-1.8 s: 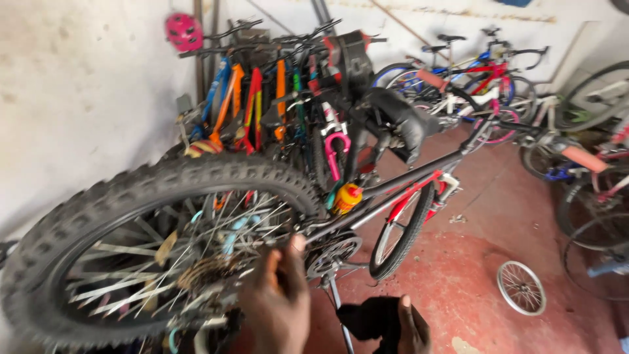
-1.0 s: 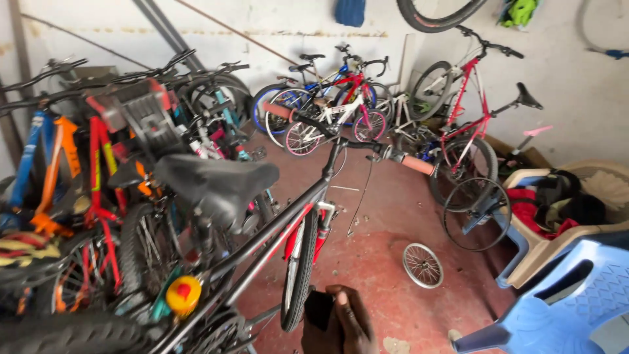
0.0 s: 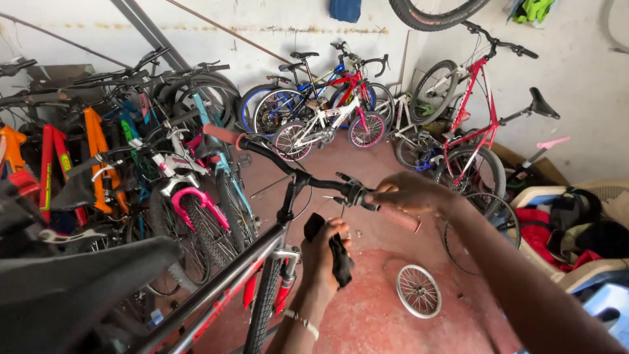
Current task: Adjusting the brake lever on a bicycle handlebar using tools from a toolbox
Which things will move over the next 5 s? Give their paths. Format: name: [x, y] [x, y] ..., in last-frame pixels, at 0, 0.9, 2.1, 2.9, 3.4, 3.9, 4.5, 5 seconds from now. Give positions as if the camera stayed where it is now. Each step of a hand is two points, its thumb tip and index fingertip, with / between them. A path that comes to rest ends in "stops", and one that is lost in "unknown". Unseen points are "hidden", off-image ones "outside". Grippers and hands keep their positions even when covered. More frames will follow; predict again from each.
black rag: [332, 248] [334, 215] [326, 219] [325, 216] [324, 215] [321, 222] [336, 228] [347, 231]
left hand: [341, 223]/[342, 223] [338, 188]/[333, 191] [324, 194]/[323, 198] [321, 198]/[320, 196] [320, 197]/[321, 197] [316, 207]/[315, 201] [338, 201]/[341, 215] [347, 199]/[350, 214]
right hand: [365, 198]/[376, 203] [359, 202]/[368, 198] [348, 213]/[363, 214] [355, 202]/[365, 200] [358, 197]/[363, 192] [348, 218]/[363, 211] [346, 199]/[356, 197] [365, 200]/[363, 188]

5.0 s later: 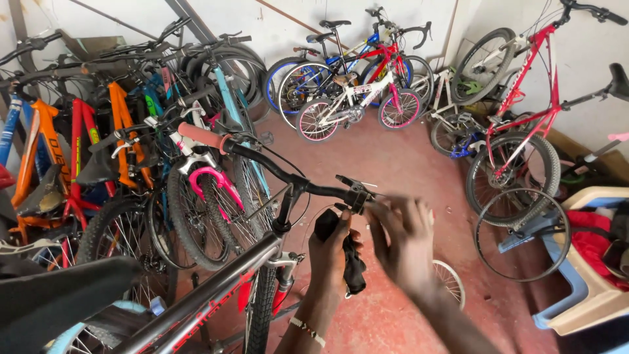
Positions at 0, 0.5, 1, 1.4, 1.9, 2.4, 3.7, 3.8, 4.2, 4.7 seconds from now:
black rag: [344, 250] [358, 275] [452, 240] [367, 195] [386, 220] [411, 220] [411, 252] [412, 250] [406, 237] [395, 229]
small silver wrench: hidden [351, 328] [355, 297] [359, 275] [362, 249] [390, 263] stops
black bicycle handlebar with pink grips: [299, 183] [302, 168] [302, 168] [301, 175] [304, 182] [309, 192] [309, 189] stops
left hand: [347, 211]/[350, 230] [363, 256]/[361, 258] [342, 272]/[355, 287] [332, 174]/[346, 192] [352, 182]/[354, 199] [368, 209]/[366, 217] [371, 213]/[374, 219] [370, 211]/[374, 217] [371, 213]/[371, 216] [368, 217]/[367, 221]
right hand: [364, 220]/[364, 205] [383, 262]/[377, 249] [453, 247]/[468, 232] [357, 211]/[384, 185] [364, 173]/[381, 190] [399, 209]/[408, 191] [378, 226]/[376, 213] [378, 225]/[377, 215] [377, 222]/[373, 207] [375, 220]/[372, 210]

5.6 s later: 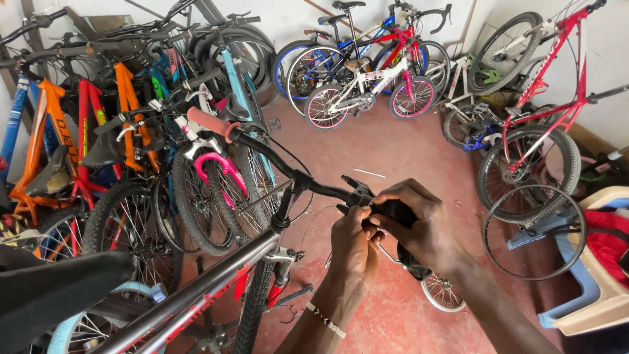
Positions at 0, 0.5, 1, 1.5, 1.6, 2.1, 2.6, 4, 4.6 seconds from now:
black rag: [401, 226] [390, 225] [402, 229] [391, 231] [390, 231] [410, 254] [425, 231] outside outside
small silver wrench: [387, 255] [385, 259] [388, 254] [388, 261] [387, 261] [386, 263] [376, 262] hidden hidden
left hand: [370, 209]/[376, 211] [368, 213]/[372, 213] [370, 207]/[375, 214] [370, 212]/[375, 215] [369, 213]/[372, 218] [368, 209]/[374, 212] [365, 204]/[365, 216] outside outside
right hand: [372, 218]/[372, 207] [375, 222]/[371, 202] [374, 217]/[373, 202] [377, 215]/[371, 209] [375, 216]/[371, 207] [376, 221]/[370, 206] [439, 200]/[443, 192] outside outside

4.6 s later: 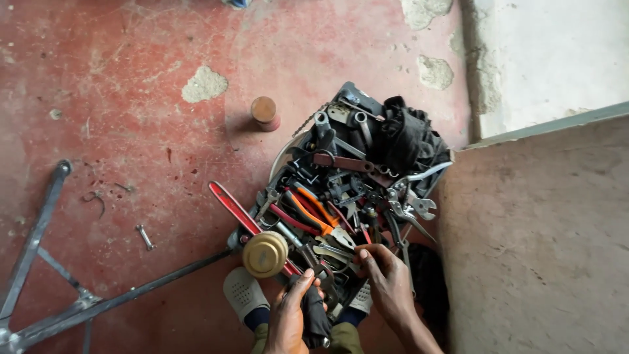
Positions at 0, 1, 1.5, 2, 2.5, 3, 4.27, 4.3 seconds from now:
black rag: [314, 315] hidden hidden [285, 320] [291, 313] [304, 301] [273, 304] [272, 302]
crumpled dark cloth: [413, 140] [409, 128] [433, 129] [420, 141] stops
red-handled cutting pliers: [297, 221] [297, 221] [297, 221] [297, 221] [297, 221] [297, 221] [318, 211] [323, 208]
flat silver cone wrench: [336, 258] [336, 258] [336, 258] [336, 258] [332, 252] [331, 269] stops
left hand: [307, 267]/[318, 280] [279, 290]/[280, 305] unknown
right hand: [363, 250]/[353, 253] [370, 170]/[395, 130] [461, 155]/[476, 157] [376, 229]/[372, 222] [344, 263]/[344, 264] [342, 273]/[336, 284] [335, 234]/[337, 229] [342, 232]/[343, 225]

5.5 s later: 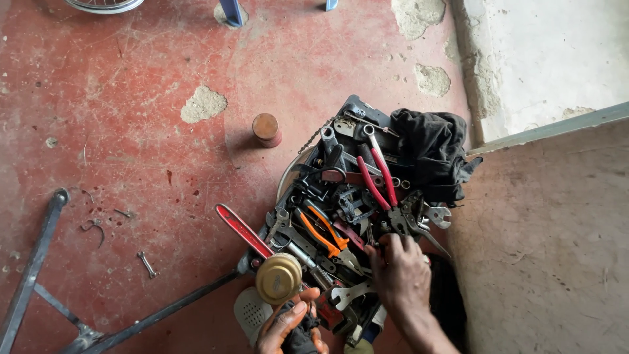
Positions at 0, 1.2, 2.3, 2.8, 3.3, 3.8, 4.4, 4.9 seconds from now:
black rag: [298, 336] [346, 329] hidden hidden hidden hidden hidden hidden
left hand: [299, 305]/[314, 294] [355, 277]/[360, 266] unknown
right hand: [366, 247]/[383, 246] [380, 256]/[381, 238] unknown

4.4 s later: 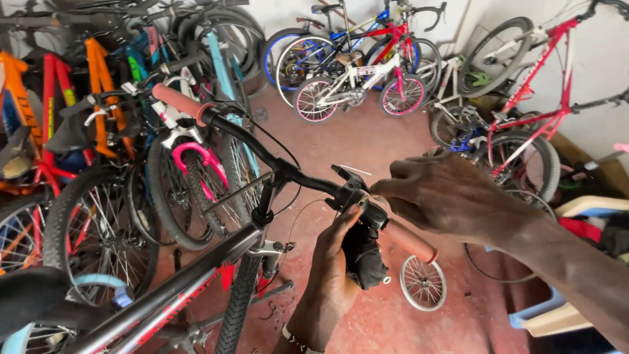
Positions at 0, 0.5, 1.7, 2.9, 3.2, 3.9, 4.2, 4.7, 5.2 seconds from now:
black rag: [365, 256] [370, 252] [377, 236] [379, 241] [384, 246] [380, 246] [380, 249] [379, 250] [380, 255]
small silver wrench: [386, 279] [393, 275] [400, 247] [401, 259] [406, 262] hidden hidden hidden hidden
red folding hex key set: [432, 157] [424, 135] hidden [303, 236] [313, 239] [375, 223] [419, 212] [381, 209] [418, 199]
left hand: [355, 209]/[370, 210] [360, 204]/[369, 202] [358, 199]/[370, 204] [355, 204]/[366, 204] [361, 205]/[372, 199] [359, 208]/[374, 213] [358, 213]/[377, 225] [358, 210]/[372, 228] [359, 213]/[375, 216]
right hand: [384, 202]/[374, 197] [385, 189]/[376, 198] [388, 193]/[393, 200] [374, 209]/[372, 216] [362, 220]/[362, 225] [364, 222]/[367, 227] [403, 191]/[389, 190] [382, 205]/[379, 202] [372, 210]/[375, 208]

